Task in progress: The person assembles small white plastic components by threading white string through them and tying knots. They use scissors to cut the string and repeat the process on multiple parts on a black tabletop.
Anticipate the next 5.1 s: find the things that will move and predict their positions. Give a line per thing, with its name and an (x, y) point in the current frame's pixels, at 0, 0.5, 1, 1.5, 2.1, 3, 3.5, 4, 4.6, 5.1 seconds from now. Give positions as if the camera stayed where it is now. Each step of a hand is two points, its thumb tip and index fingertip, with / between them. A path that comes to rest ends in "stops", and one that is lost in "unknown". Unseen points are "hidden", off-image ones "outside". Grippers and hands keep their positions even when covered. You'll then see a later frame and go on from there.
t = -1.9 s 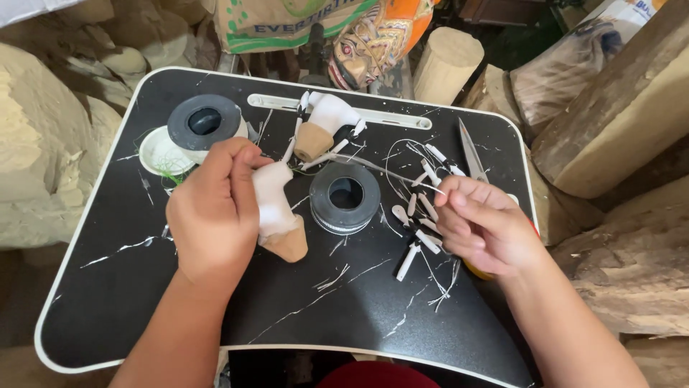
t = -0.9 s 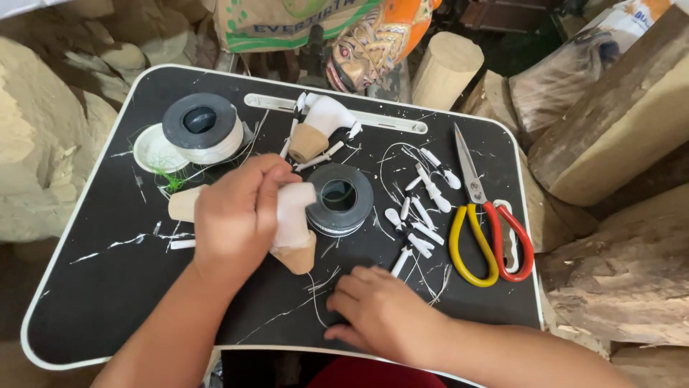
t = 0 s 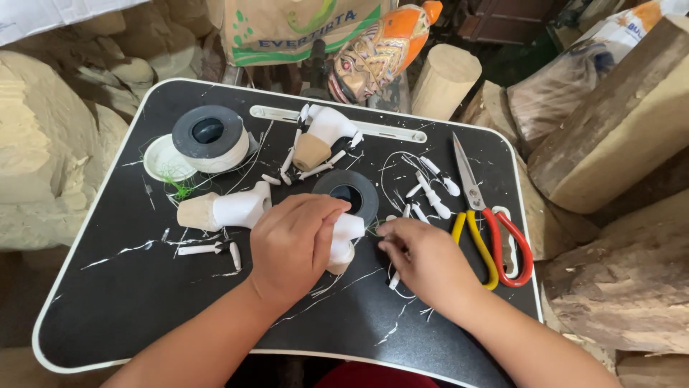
white puppet torso with tan wooden base: (340, 239) (345, 244) (354, 244) (364, 250) (356, 239) (346, 235) stops
white string with green threading line: (377, 227) (440, 203) (527, 263) (499, 245) (469, 239) (390, 226) (412, 275) (400, 271) (383, 259) (369, 259)
left hand: (341, 209)/(344, 205) (342, 219)/(345, 217) (385, 256)/(341, 244) (398, 265)/(355, 239) (387, 252)/(339, 241) (381, 244)/(327, 233) (377, 237)/(326, 230) stops
right hand: (383, 249)/(380, 237) (475, 197)/(475, 192) (591, 291)/(612, 300) (550, 267)/(567, 280) (513, 250)/(524, 260) (414, 220)/(396, 211) (436, 311)/(455, 300) (434, 293)/(439, 292) (404, 243)/(395, 248) (381, 265)/(389, 272)

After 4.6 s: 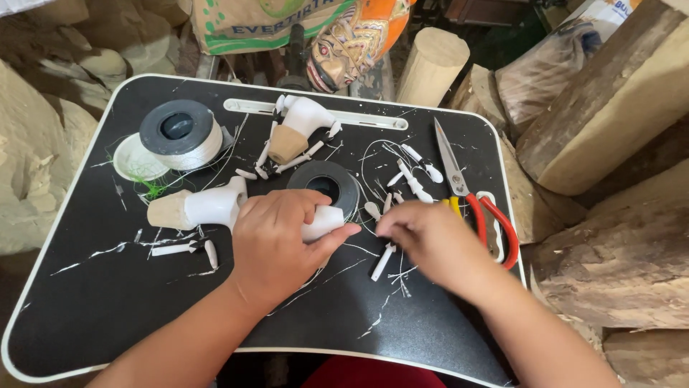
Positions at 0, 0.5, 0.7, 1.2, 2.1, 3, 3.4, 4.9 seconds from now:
white puppet torso with tan wooden base: (324, 222) (324, 222) (317, 230) (332, 239) (291, 221) (281, 272) (337, 253) (356, 229)
white string with green threading line: (366, 249) (353, 249) (356, 236) (402, 202) (381, 181) (357, 221) (402, 251) (399, 234)
left hand: (357, 227)/(304, 222) (358, 227)/(306, 220) (354, 256)/(306, 220) (318, 226)/(335, 212) (235, 186)/(264, 197) (230, 182)/(227, 199) (318, 142)/(346, 166) (336, 230)/(323, 238)
right hand: (386, 232)/(378, 237) (366, 255)/(373, 261) (374, 246)/(378, 247) (428, 190)/(430, 165) (448, 160)/(452, 148) (398, 216)/(393, 223) (449, 243)/(447, 249) (359, 251)/(359, 210)

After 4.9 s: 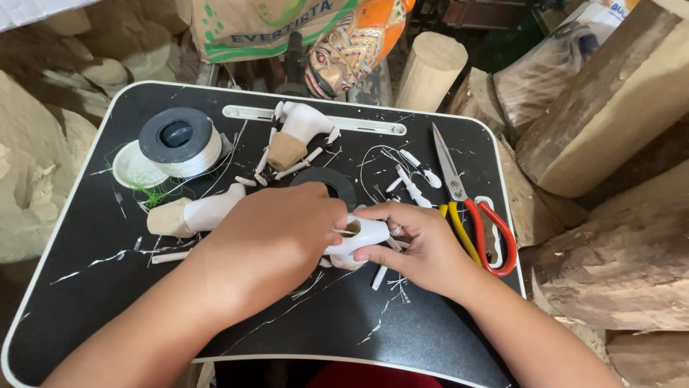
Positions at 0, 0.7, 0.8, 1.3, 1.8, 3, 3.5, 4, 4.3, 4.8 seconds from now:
white puppet torso with tan wooden base: (353, 237) (337, 233) (337, 232) (322, 242) (309, 245) (318, 273) stops
white string with green threading line: (396, 241) (393, 216) (394, 213) (385, 224) (408, 207) (375, 205) (403, 201) (407, 194) (423, 217) (380, 225)
left hand: (333, 239)/(320, 247) (339, 259)/(335, 202) (338, 257)/(324, 214) (327, 259)/(324, 215) (315, 256)/(308, 228) (345, 227)/(343, 221) (340, 233)/(336, 237) (335, 195)/(337, 208) (348, 220)/(351, 225) (348, 211)/(346, 221)
right hand: (357, 259)/(356, 217) (420, 212)/(407, 179) (422, 212)/(412, 183) (394, 228)/(396, 236) (441, 205)/(452, 217) (393, 215)/(400, 195) (456, 173)/(445, 166) (501, 156)/(501, 143) (542, 201)/(542, 186) (397, 209)/(382, 181)

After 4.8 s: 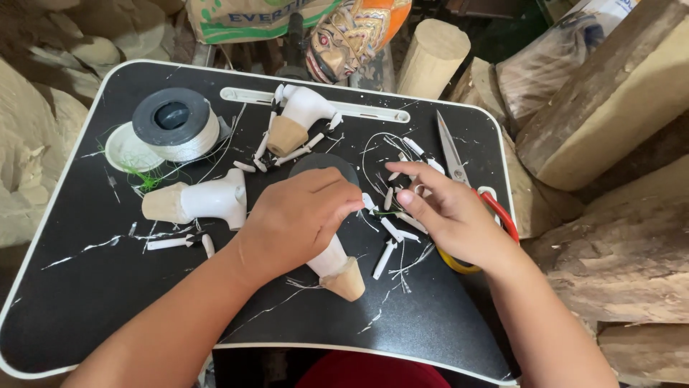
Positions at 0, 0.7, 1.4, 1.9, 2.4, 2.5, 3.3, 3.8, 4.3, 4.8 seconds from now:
white string with green threading line: (385, 212) (394, 211) (398, 217) (443, 222) (434, 221) (432, 218) (410, 234) (388, 235) (409, 225) (418, 200)
small white jointed puppet arm with black band: (380, 216) (380, 216) (373, 195) (356, 183) (322, 194) (308, 182) hidden hidden hidden hidden
left hand: (353, 198)/(350, 208) (339, 215)/(355, 222) (332, 180)/(335, 178) (340, 183)/(351, 163) (324, 180)/(336, 185) (318, 190)/(326, 196) (380, 230)/(387, 227) (355, 227)/(363, 239) (340, 226)/(360, 220) (317, 199)/(320, 201)
right hand: (402, 196)/(387, 168) (425, 206)/(407, 215) (385, 213)/(392, 222) (400, 217)/(410, 182) (462, 205)/(435, 166) (451, 217)/(431, 170) (419, 238)/(410, 207) (392, 253)/(393, 229) (403, 229)/(401, 229) (511, 145)/(481, 133)

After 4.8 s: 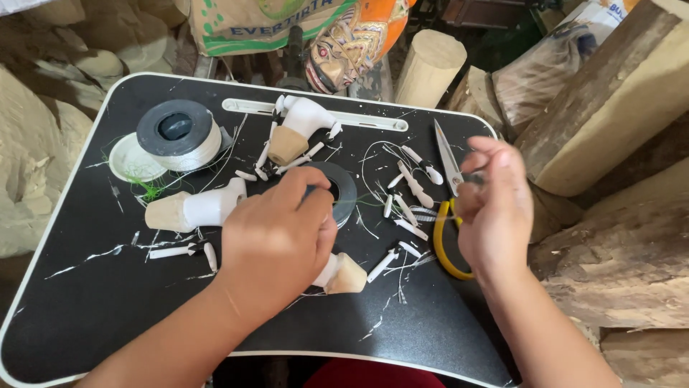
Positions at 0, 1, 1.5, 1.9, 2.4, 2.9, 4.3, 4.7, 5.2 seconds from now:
white string with green threading line: (415, 209) (398, 246) (408, 243) (407, 248) (417, 256) (410, 249) stops
small white jointed puppet arm with black band: hidden (331, 224) (384, 246) (388, 257) (389, 255) (389, 241) (390, 247) (389, 243) (376, 242)
left hand: (315, 210)/(319, 211) (345, 246)/(372, 195) (380, 252)/(397, 224) (385, 261)/(399, 238) (386, 260)/(400, 239) (379, 247)/(390, 234) (382, 253)/(399, 233) (380, 247)/(395, 228) (370, 247)/(394, 220)
right hand: (503, 154)/(475, 143) (403, 246)/(401, 244) (412, 245)/(412, 243) (405, 250)/(408, 249) (403, 252)/(405, 253) (403, 243)/(396, 236) (410, 246)/(405, 250) (407, 244)/(398, 243) (407, 246)/(408, 247)

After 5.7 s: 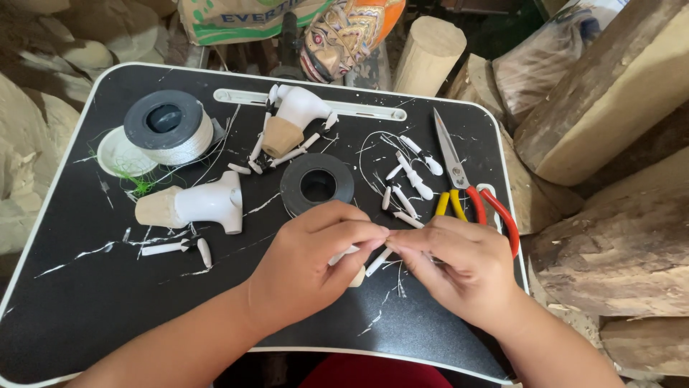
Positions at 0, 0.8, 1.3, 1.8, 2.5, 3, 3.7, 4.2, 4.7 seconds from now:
white string with green threading line: (391, 242) (413, 238) (417, 243) (404, 250) (400, 252) (417, 238) (417, 244) (418, 246) (400, 240)
small white jointed puppet arm with black band: (347, 252) (358, 219) (357, 230) (349, 263) (337, 243) (355, 214) (380, 244) (383, 247) (381, 234)
left hand: (373, 240)/(387, 233) (350, 226)/(377, 184) (343, 239)/(382, 218) (373, 244)/(375, 242) (377, 249)/(379, 255) (351, 222)/(371, 175) (375, 241)/(398, 213) (381, 248)/(401, 221) (379, 243)/(385, 232)
right hand: (397, 249)/(391, 239) (404, 230)/(404, 235) (407, 229)/(406, 240) (393, 244)/(392, 252) (389, 245)/(390, 250) (400, 232)/(403, 237) (400, 240)/(399, 240) (400, 241)/(401, 243) (399, 239)/(391, 227)

